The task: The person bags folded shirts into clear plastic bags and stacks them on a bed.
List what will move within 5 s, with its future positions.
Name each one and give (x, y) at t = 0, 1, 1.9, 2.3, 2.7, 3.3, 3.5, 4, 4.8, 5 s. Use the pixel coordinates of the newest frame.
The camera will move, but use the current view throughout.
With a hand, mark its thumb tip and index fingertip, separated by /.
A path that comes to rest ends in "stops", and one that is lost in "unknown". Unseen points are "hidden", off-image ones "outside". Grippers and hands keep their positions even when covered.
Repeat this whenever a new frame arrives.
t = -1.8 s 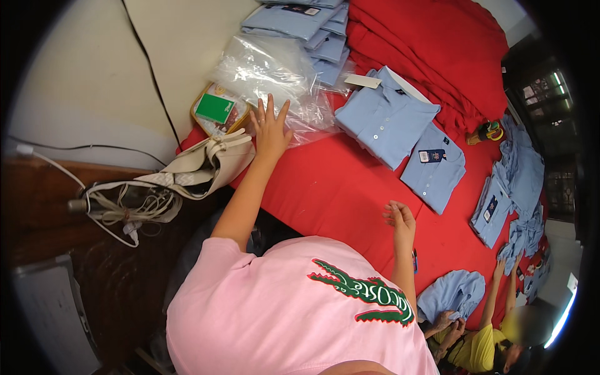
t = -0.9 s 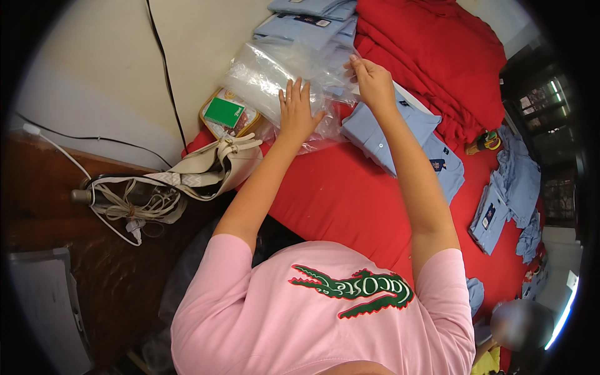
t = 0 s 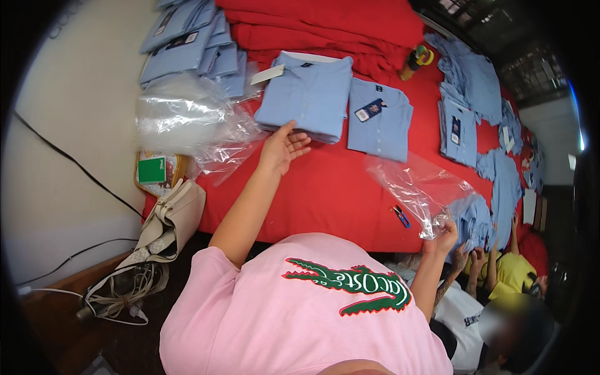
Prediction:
clear plastic bag: (419, 190) (392, 265) (423, 269) (354, 241) (341, 248) (378, 263) (377, 267) (380, 275) (376, 284) (360, 283)
folded light blue shirt with tag: (306, 96) (331, 214) stops
left hand: (292, 122)/(297, 127) (320, 237)/(318, 233) (315, 242)/(327, 239) (300, 242)/(321, 238) (333, 236)/(330, 223) (342, 263)/(348, 245) (347, 254)/(347, 248) (387, 267)/(386, 259) (368, 274)/(369, 270) (344, 277)/(346, 276)
right hand: (447, 218)/(446, 210) (415, 269)/(405, 269) (452, 273)/(448, 262) (332, 285)/(325, 282) (329, 295)/(323, 288) (402, 271)/(404, 258) (412, 268)/(412, 258) (378, 285)/(385, 284) (395, 285)/(398, 281) (381, 268)/(377, 268)

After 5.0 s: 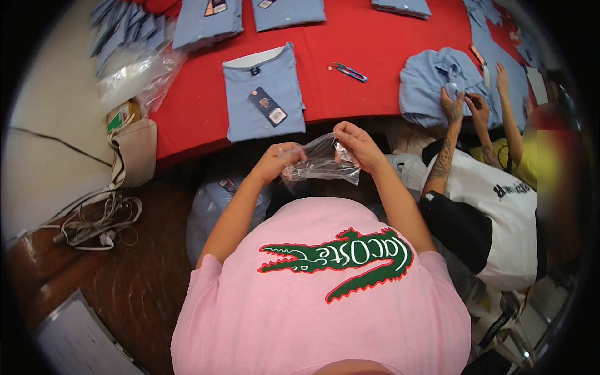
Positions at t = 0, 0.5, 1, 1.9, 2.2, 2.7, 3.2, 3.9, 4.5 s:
clear plastic bag: (322, 161) (291, 151) (280, 132) (264, 128) (267, 129) (279, 143) (275, 129) (276, 132) (278, 127)
left hand: (298, 158)/(304, 158) (271, 154)/(273, 156) (249, 139)/(250, 140) (228, 121)/(225, 126) (232, 122)/(229, 123) (241, 151)/(239, 148) (233, 118)/(230, 111) (247, 126)/(241, 124) (246, 132)/(244, 133)
right hand: (338, 132)/(335, 136) (309, 123)/(308, 125) (297, 106)/(297, 105) (291, 114)/(294, 112) (296, 114)/(299, 111) (308, 121)/(306, 117) (308, 103)/(308, 100) (301, 113)/(303, 112) (304, 95)/(305, 92)

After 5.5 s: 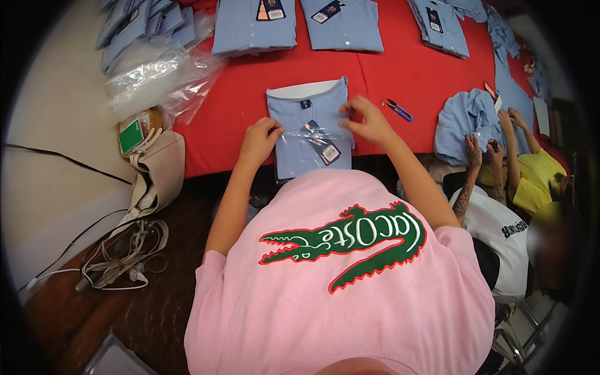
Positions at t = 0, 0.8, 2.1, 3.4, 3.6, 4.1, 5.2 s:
clear plastic bag: (314, 153) (320, 143) (320, 128) (343, 86) (331, 110) (332, 129) (341, 104)
folded light blue shirt with tag: (310, 129) (315, 134) (320, 129) (342, 67) (331, 98) (330, 117) (345, 89)
left hand: (283, 131)/(279, 130) (331, 115)/(334, 92) (280, 88)/(274, 89) (286, 117)/(277, 113) (298, 164)/(290, 159) (344, 165)/(359, 139) (347, 107)/(351, 83)
right hand: (344, 126)/(344, 111) (348, 114)/(350, 111) (363, 89)/(369, 88) (410, 116)/(412, 114) (376, 152)/(377, 149) (373, 183)/(375, 180) (337, 167)/(340, 166)

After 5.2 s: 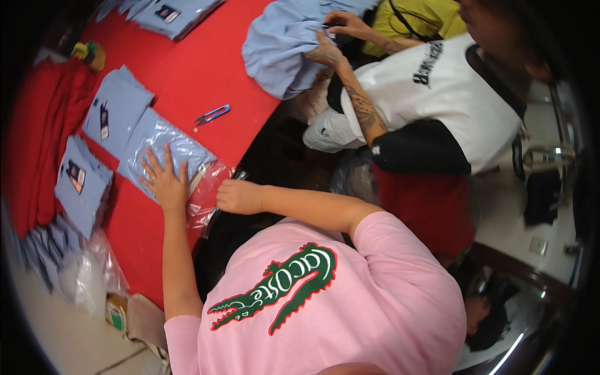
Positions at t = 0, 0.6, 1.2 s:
right hand: (227, 208)/(228, 204) (225, 213)/(226, 210) (210, 228)/(211, 225)

